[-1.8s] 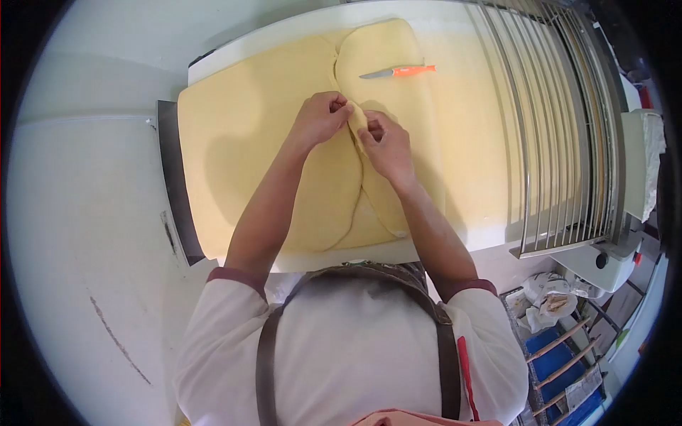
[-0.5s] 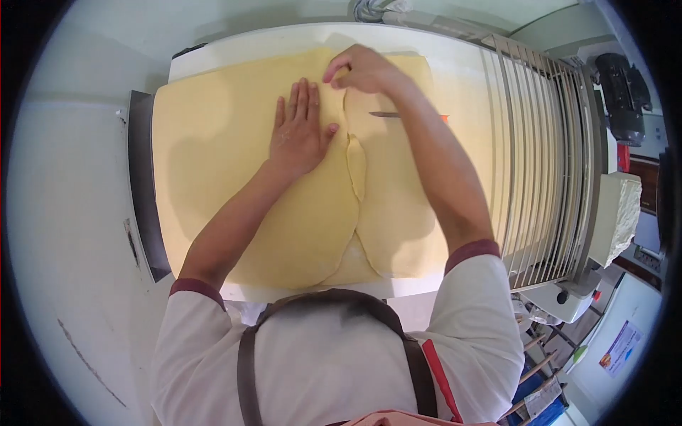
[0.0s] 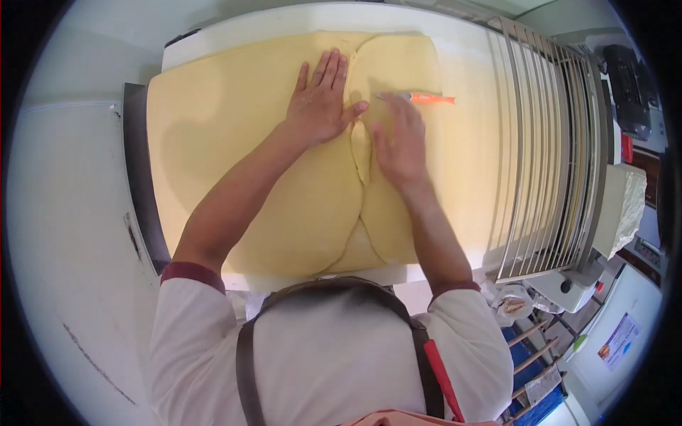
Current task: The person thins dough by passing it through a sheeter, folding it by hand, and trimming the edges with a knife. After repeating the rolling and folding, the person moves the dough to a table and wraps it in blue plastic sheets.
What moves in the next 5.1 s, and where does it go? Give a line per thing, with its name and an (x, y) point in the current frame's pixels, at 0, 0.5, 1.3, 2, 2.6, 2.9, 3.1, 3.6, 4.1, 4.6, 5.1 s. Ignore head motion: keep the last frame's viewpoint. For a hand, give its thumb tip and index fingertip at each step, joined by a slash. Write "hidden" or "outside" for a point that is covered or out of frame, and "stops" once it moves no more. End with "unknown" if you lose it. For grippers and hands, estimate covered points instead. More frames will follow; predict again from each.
orange-handled knife: (417, 98) (417, 98) (417, 98) (417, 98) (417, 98) (417, 98) (417, 98) (417, 98) (417, 98) (417, 98) (518, 265)
small dough strip: (360, 152) (395, 165) (406, 169) (406, 169) (404, 174) (386, 168) (382, 168) (357, 247) (364, 262) (381, 266) (400, 271)
right hand: (378, 125)/(385, 96) (404, 183)/(416, 161) (347, 216)/(352, 196) (333, 229)/(338, 216) (414, 210)/(418, 195) (389, 185)/(399, 166) (387, 183)/(397, 166) (363, 251)/(372, 234) (369, 267)/(372, 256) (446, 149)/(459, 128) (510, 274)/(502, 262)

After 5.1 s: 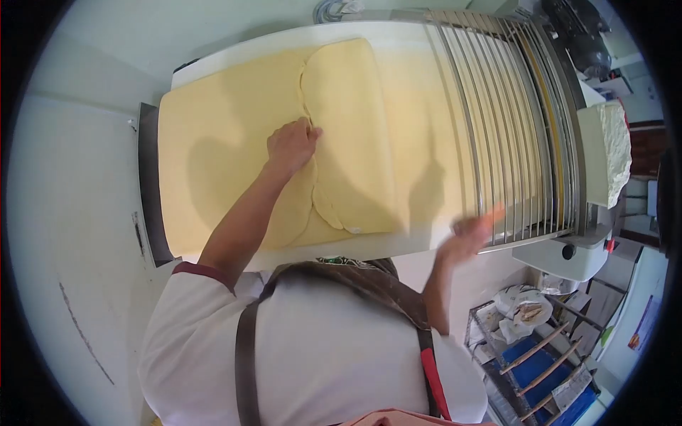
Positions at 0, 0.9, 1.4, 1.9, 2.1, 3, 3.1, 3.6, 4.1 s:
large yellow dough sheet: (275, 147) (275, 147) (275, 147) (275, 147) (275, 147) (275, 147) (275, 147) (288, 158) (314, 152)
left hand: (316, 130)/(303, 132) (318, 138)/(303, 151) (313, 119)/(300, 127) (311, 129)/(299, 141) (311, 119)/(298, 130) (203, 91)/(197, 76) (202, 101)/(196, 84) (191, 222)/(201, 217) (218, 93)/(214, 92)
right hand: (481, 228)/(470, 218) (488, 247)/(484, 243) (621, 251)/(621, 247) (610, 219)/(606, 220) (612, 221)/(608, 221) (592, 257)/(603, 251) (551, 245)/(569, 232) (208, 245)/(198, 223) (280, 227)/(290, 206)

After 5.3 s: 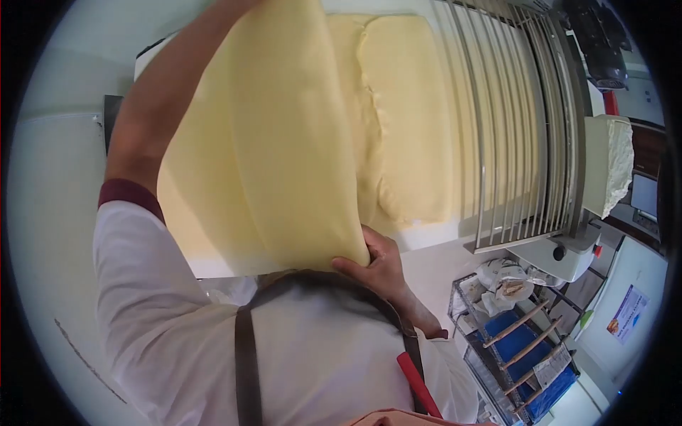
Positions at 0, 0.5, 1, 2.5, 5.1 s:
large yellow dough sheet: (325, 138) (377, 122) (369, 138) (372, 133) (376, 127)
left hand: outside outside (442, 25)/(426, 0) (321, 168)/(301, 129) (424, 34)/(420, 26)
right hand: (327, 256)/(329, 225) (440, 230)/(438, 210) (521, 227)/(523, 203) (504, 304)/(507, 291) (449, 217)/(440, 207)

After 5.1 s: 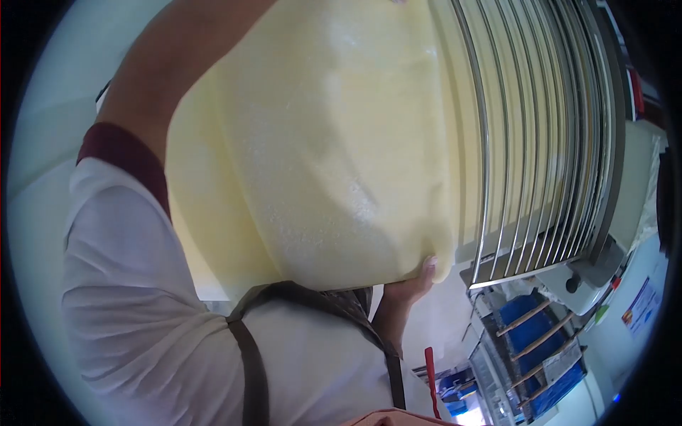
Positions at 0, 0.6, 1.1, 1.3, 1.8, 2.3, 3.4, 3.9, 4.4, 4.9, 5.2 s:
large yellow dough sheet: (336, 149) (63, 185) (223, 230) (232, 213) (244, 219) (217, 224) (281, 209) (312, 205) (316, 189) (340, 191) (340, 191)
right hand: (434, 258)/(430, 236) (542, 300)/(576, 260) (330, 263)/(327, 242) (242, 242)/(217, 213) (270, 236)/(252, 203) (216, 254)/(190, 225) (415, 238)/(440, 215) (432, 234)/(451, 214) (437, 221)/(458, 188) (631, 247)/(624, 236) (629, 251)/(619, 243)

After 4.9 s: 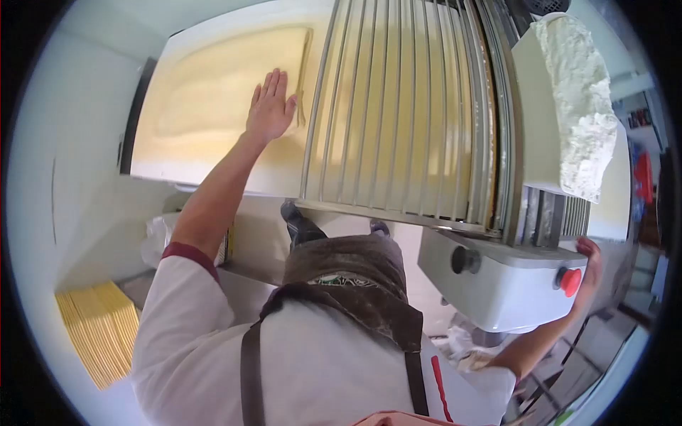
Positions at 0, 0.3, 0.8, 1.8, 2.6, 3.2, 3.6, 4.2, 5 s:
large yellow dough sheet: (229, 83) (229, 83) (229, 83) hidden hidden hidden hidden (550, 168) (600, 220)
gray sheeter adjustment lever: hidden (490, 333) (487, 320) (501, 334) (497, 340) (491, 332) (500, 333) (497, 334) (506, 338)
left hand: (295, 98)/(282, 74) (266, 204)/(262, 185) (487, 325)/(472, 321) (493, 334)/(497, 323) (505, 333)/(502, 324) (501, 327)/(492, 318) (497, 328)/(491, 320) (483, 331)/(478, 321) (497, 329)/(488, 317)
right hand: (597, 251)/(584, 242) (596, 259)/(575, 250) (584, 241)/(568, 232) (560, 321)/(562, 323) (451, 310)/(445, 285) (446, 307)/(446, 276) (530, 347)/(525, 353) (583, 188)/(588, 170) (574, 249)/(566, 233)

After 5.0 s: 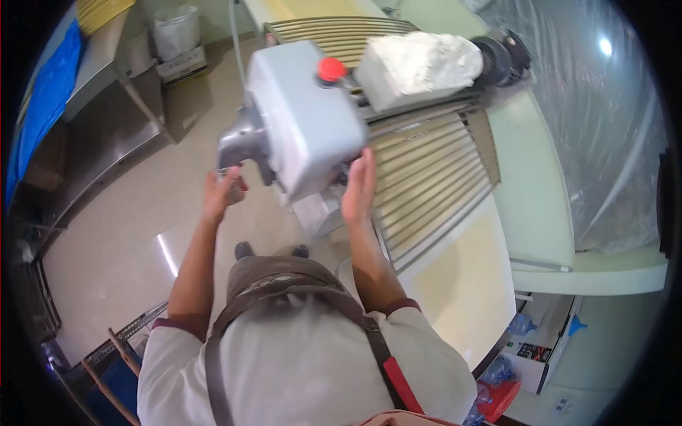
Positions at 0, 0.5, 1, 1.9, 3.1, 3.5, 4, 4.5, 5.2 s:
large yellow dough sheet: (416, 176) hidden hidden (335, 54) (457, 256) stops
gray sheeter adjustment lever: (237, 144) (231, 146) (231, 143) (239, 117) (238, 141) (248, 139) (247, 141) (244, 140) (240, 143)
left hand: (236, 167)/(241, 169) (245, 169)/(244, 175) (241, 170)/(242, 164) (299, 14)/(304, 18) (237, 161)/(240, 165) (242, 163)/(244, 167) (242, 162)/(239, 160) (242, 163)/(239, 160) (232, 153)/(226, 145)
right hand: (365, 161)/(367, 150) (382, 144)/(367, 129) (321, 116)/(334, 98) (349, 123)/(338, 132) (258, 52)/(267, 50) (263, 55)/(268, 56) (266, 48)/(279, 52) (259, 45)/(276, 48) (413, 203)/(429, 187)

